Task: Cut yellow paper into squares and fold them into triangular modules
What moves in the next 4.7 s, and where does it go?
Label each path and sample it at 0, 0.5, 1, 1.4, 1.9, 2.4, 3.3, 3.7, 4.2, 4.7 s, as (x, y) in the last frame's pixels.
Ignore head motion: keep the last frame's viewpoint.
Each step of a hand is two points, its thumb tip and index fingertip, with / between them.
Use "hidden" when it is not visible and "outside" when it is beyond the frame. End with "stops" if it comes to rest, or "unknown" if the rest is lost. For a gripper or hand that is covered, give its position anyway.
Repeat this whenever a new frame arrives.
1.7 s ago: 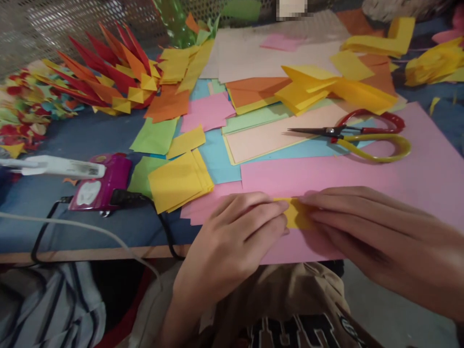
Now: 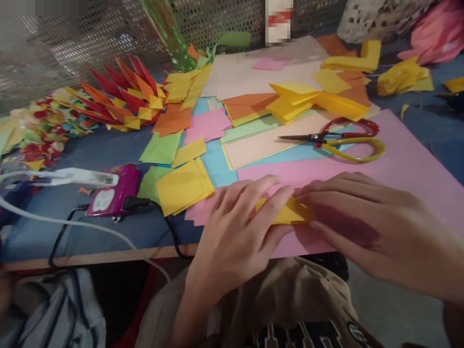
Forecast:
yellow paper square: (289, 211) (288, 200) (283, 194) (286, 196) (286, 195) (285, 195) (304, 215) (312, 225) (320, 249) (319, 244)
left hand: (287, 222)/(289, 193) (284, 222)/(292, 222) (279, 221)/(281, 216) (275, 209)/(278, 215) (271, 205)/(275, 212) (274, 205)/(278, 208) (294, 237)/(287, 214) (286, 229)/(293, 232) (267, 216)/(276, 195) (298, 229)/(293, 228)
right hand: (317, 218)/(302, 206) (319, 204)/(308, 189) (328, 223)/(301, 217) (335, 247)/(303, 234) (329, 243)/(294, 229) (328, 249)/(294, 235) (327, 225)/(293, 210) (308, 222)/(283, 205) (303, 198)/(291, 194) (310, 199)/(294, 194)

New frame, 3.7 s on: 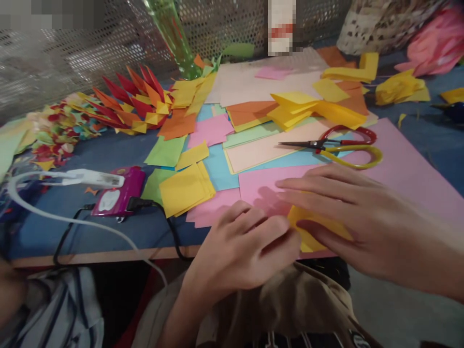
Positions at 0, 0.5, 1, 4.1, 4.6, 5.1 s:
yellow paper square: (310, 230) (318, 254) (317, 250) (291, 226) (281, 209) (283, 206)
left hand: (285, 233)/(291, 236) (266, 220)/(276, 200) (297, 234)/(292, 232) (284, 250)/(291, 221) (279, 238)/(287, 232) (280, 218)/(283, 220)
right hand: (306, 227)/(283, 209) (302, 203)/(291, 199) (309, 205)/(293, 199) (307, 227)/(292, 215) (321, 241)/(304, 235) (324, 251)/(297, 232)

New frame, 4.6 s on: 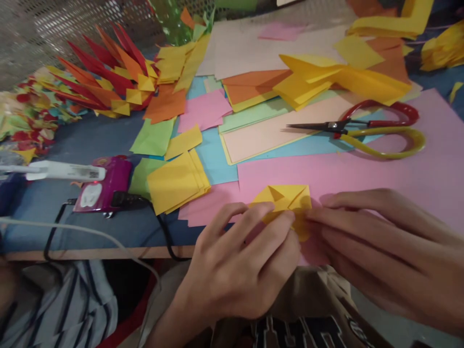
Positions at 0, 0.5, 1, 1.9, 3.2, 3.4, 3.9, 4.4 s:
yellow paper square: (287, 206) (290, 202) (290, 200) (296, 201) (297, 195) stops
left hand: (284, 243)/(294, 236) (286, 218)/(289, 220) (291, 231)/(297, 221) (294, 234)/(290, 210) (288, 238)/(291, 213) (283, 238)/(292, 213) (279, 235)/(295, 213) (289, 233)/(296, 212)
right hand: (332, 243)/(313, 237) (336, 256)/(306, 235) (331, 256)/(310, 246) (316, 218)/(307, 200) (324, 244)/(309, 235) (325, 240)/(305, 224) (322, 244)/(307, 232) (319, 241)/(312, 236)

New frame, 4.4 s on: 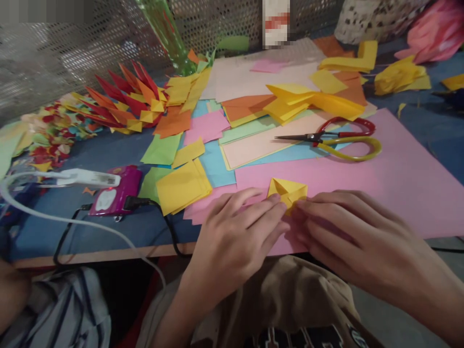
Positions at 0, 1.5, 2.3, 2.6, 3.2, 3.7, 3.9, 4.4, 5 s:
yellow paper square: (288, 194) (286, 198) (286, 197) (286, 198) (287, 198) (298, 223) (284, 223) (287, 215) (287, 216)
left hand: (279, 224)/(285, 207) (276, 219)/(287, 217) (277, 224)/(286, 220) (276, 226)/(286, 220) (284, 236)/(286, 212) (289, 245)/(290, 231) (259, 220)/(273, 216) (281, 222)/(285, 216) (290, 218)/(288, 205)
right hand: (306, 233)/(300, 228) (321, 238)/(306, 231) (322, 239)/(302, 230) (320, 238)/(302, 229) (309, 232)/(304, 226) (324, 211)/(295, 200) (307, 221)/(292, 212) (313, 230)/(298, 210) (301, 218)/(300, 209)

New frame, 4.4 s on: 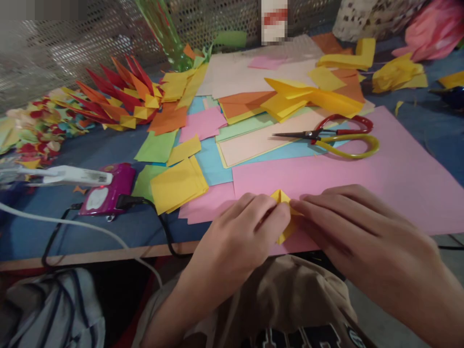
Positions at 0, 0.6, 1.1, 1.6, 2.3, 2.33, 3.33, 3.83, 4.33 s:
yellow paper square: (286, 213) (285, 214) (284, 215) (281, 218) (281, 198) (281, 198) (286, 209) stops
left hand: (279, 220)/(284, 214) (288, 216)/(287, 203) (283, 213)/(291, 210) (279, 204)/(289, 206) (291, 235)/(296, 203) (291, 236)/(296, 204) (285, 237)/(292, 211) (276, 239)/(294, 211) (277, 230)/(293, 213)
right hand: (311, 228)/(297, 208) (299, 216)/(298, 207) (303, 219)/(296, 208) (305, 218)/(296, 203) (311, 231)/(293, 217) (312, 232)/(295, 217) (311, 249)/(292, 234) (310, 249)/(296, 235) unknown

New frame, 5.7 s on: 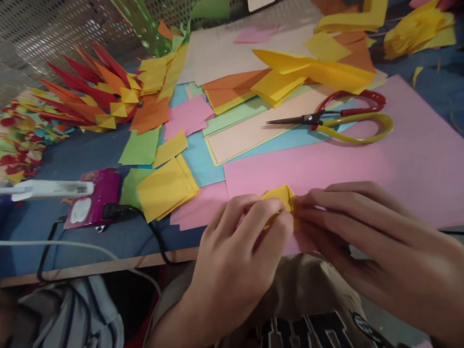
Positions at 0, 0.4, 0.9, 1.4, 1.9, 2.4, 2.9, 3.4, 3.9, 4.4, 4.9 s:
yellow paper square: (281, 204) (281, 205) (279, 203) (277, 202) (278, 203) (278, 201) (277, 202) (277, 203) (289, 214) (293, 204) (291, 197)
left hand: (279, 228)/(286, 222) (279, 230)/(280, 215) (273, 223)/(282, 227) (276, 225)/(286, 226) (284, 235)/(289, 219) (280, 233)/(290, 230) (279, 243)/(288, 231) (277, 244)/(288, 229) (266, 227)/(291, 211) (280, 226)/(292, 218) (280, 219)/(288, 223)
right hand: (311, 227)/(298, 217) (308, 228)/(297, 213) (307, 224)/(298, 213) (308, 225)/(299, 213) (308, 225)/(298, 212) (311, 231)/(297, 215) (325, 246)/(305, 232) (320, 240)/(304, 229) (323, 239)/(309, 225) (320, 243)/(304, 234) (325, 233)/(309, 226)

